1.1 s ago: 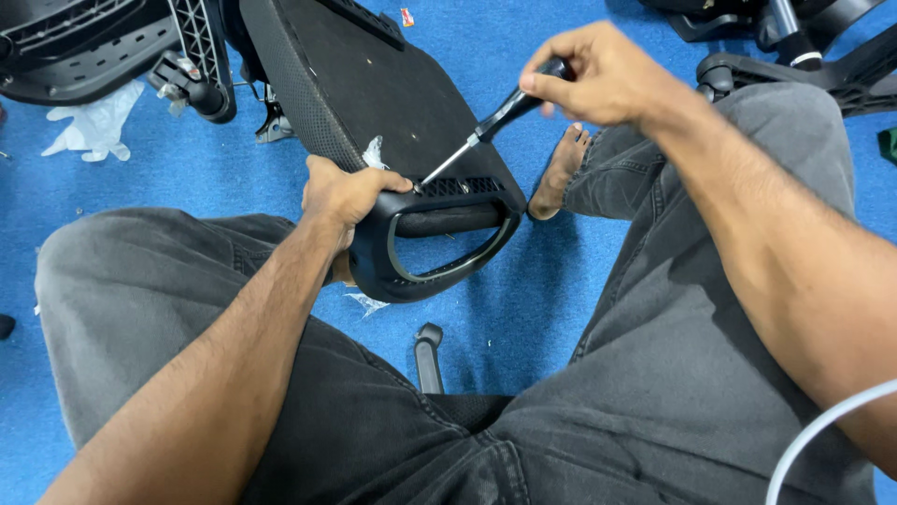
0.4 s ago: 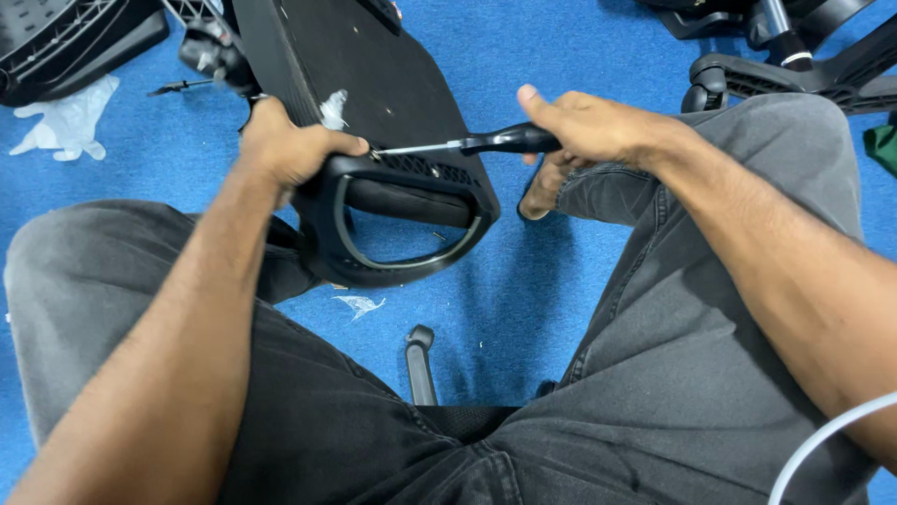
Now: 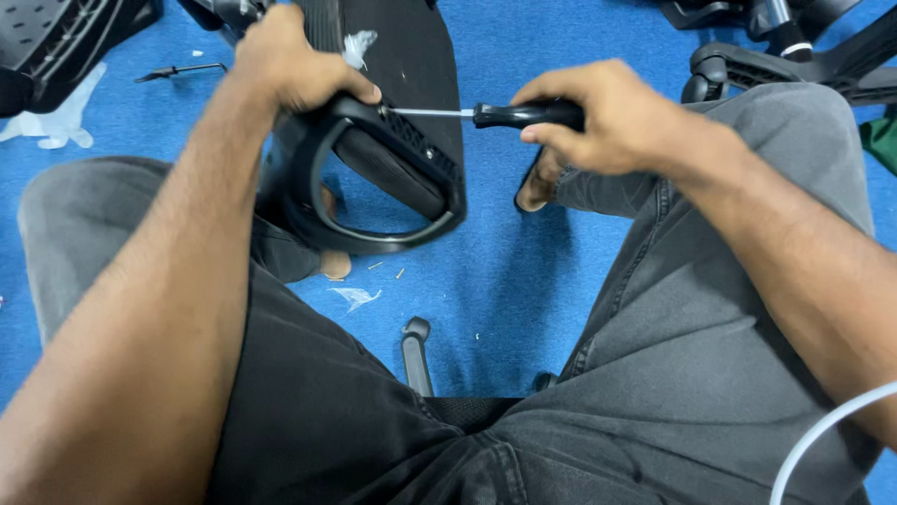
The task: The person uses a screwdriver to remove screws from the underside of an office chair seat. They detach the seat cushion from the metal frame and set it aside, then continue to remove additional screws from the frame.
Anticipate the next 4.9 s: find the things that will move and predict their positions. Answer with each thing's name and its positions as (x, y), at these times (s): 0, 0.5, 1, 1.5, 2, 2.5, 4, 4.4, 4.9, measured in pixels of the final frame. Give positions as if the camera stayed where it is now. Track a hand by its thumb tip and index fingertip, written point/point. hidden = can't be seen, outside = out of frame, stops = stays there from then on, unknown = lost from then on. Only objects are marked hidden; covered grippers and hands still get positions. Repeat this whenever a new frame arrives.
black-handled screwdriver: (486, 115) (467, 126) (453, 123) (456, 137) (456, 144) (458, 152) (430, 182) (432, 170) (433, 170)
black chair seat with armrest: (378, 91) (398, 76) (396, 76) (397, 75) (396, 77) (395, 78) (402, 83) (405, 77) (407, 75)
left hand: (366, 96)/(303, 23) (364, 92)/outside (352, 55)/(315, 0) (360, 60)/(309, 13) (358, 66)/(309, 18) (357, 72)/(311, 19) (352, 75)/(310, 2) (359, 75)/(317, 7) (358, 79)/(316, 10)
right hand: (529, 135)/(518, 103) (500, 140)/(505, 133) (470, 140)/(477, 113) (472, 155)/(480, 153) (467, 156)/(478, 165) (465, 170)/(482, 177) (442, 183)/(456, 194) (447, 183)/(454, 208) (447, 185)/(454, 210)

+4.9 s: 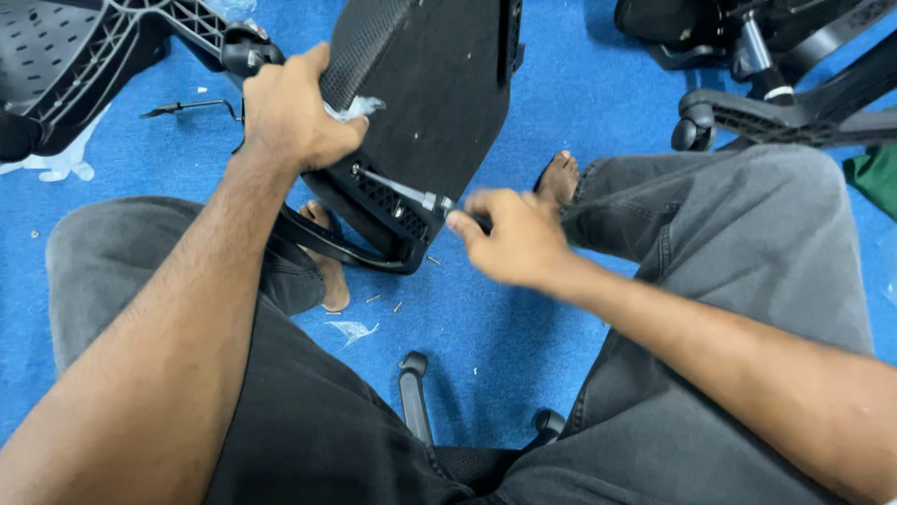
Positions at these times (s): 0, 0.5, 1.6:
black-handled screwdriver: (440, 206) (444, 198) (453, 225)
right hand: (454, 222)/(460, 246) (458, 216)/(463, 233) (463, 211)/(473, 231)

